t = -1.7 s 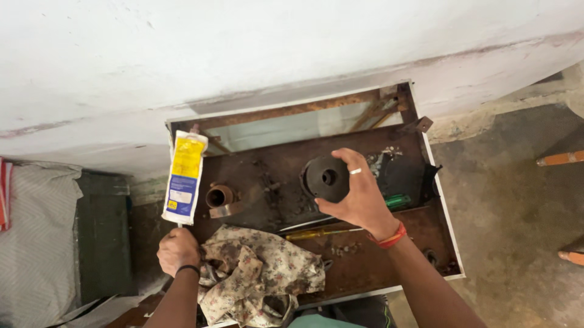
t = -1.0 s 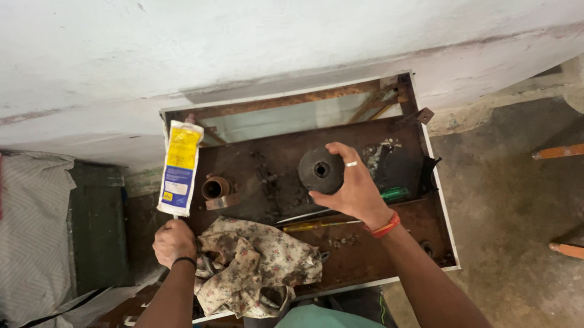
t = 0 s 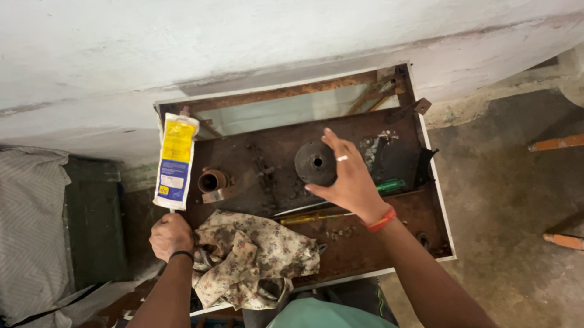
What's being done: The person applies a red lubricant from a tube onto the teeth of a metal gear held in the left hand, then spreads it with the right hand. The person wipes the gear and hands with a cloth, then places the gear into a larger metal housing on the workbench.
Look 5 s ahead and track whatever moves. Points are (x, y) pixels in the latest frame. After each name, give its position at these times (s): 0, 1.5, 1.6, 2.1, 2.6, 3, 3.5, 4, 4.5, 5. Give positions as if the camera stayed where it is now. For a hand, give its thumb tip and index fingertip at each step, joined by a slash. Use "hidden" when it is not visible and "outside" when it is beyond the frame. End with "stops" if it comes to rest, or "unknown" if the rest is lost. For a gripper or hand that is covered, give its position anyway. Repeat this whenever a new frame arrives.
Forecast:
round dark metal cover with center hole: (317, 163) (347, 153) (345, 155) (344, 159) (328, 158) (317, 158) stops
right hand: (310, 188)/(327, 129) (339, 178)/(363, 122) (337, 181)/(359, 126) (329, 175)/(357, 139) (310, 167)/(346, 139) (298, 167)/(336, 141) (297, 168)/(335, 143) (303, 180)/(337, 145) stops

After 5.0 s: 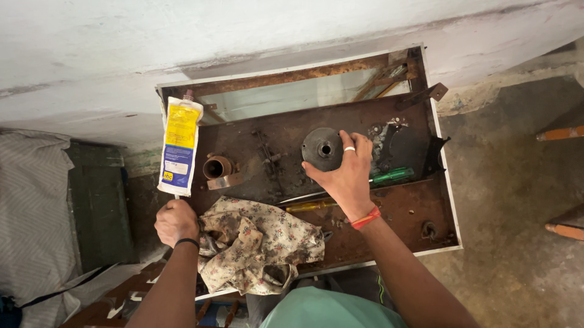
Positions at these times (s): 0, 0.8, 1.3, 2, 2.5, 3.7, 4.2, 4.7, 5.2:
stained floral cloth: (257, 243) (257, 243) (257, 243) (257, 243) (257, 243) (257, 243) (254, 245) (319, 240) (336, 212)
right hand: (309, 166)/(343, 134) (315, 168)/(342, 127) (316, 170)/(334, 128) (320, 158)/(319, 141) (326, 157)/(323, 138) (305, 250)/(309, 218) (244, 252)/(236, 233) (371, 230)/(374, 209) (311, 239)/(334, 170)

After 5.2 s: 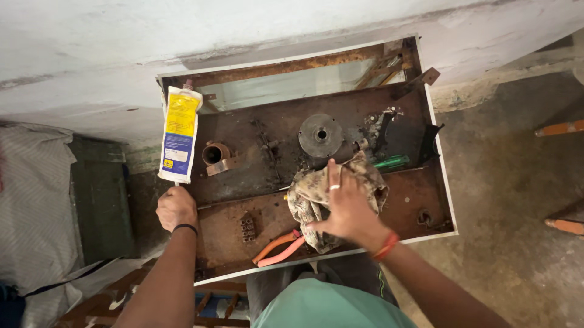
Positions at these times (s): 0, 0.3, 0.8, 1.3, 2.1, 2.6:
stained floral cloth: (336, 199) (339, 197) (417, 210) (411, 206) stops
right hand: (312, 228)/(335, 161) (339, 194)/(341, 169) (414, 193)/(415, 175) (332, 167)/(354, 119) (307, 156)/(340, 120) (306, 154)/(339, 121)

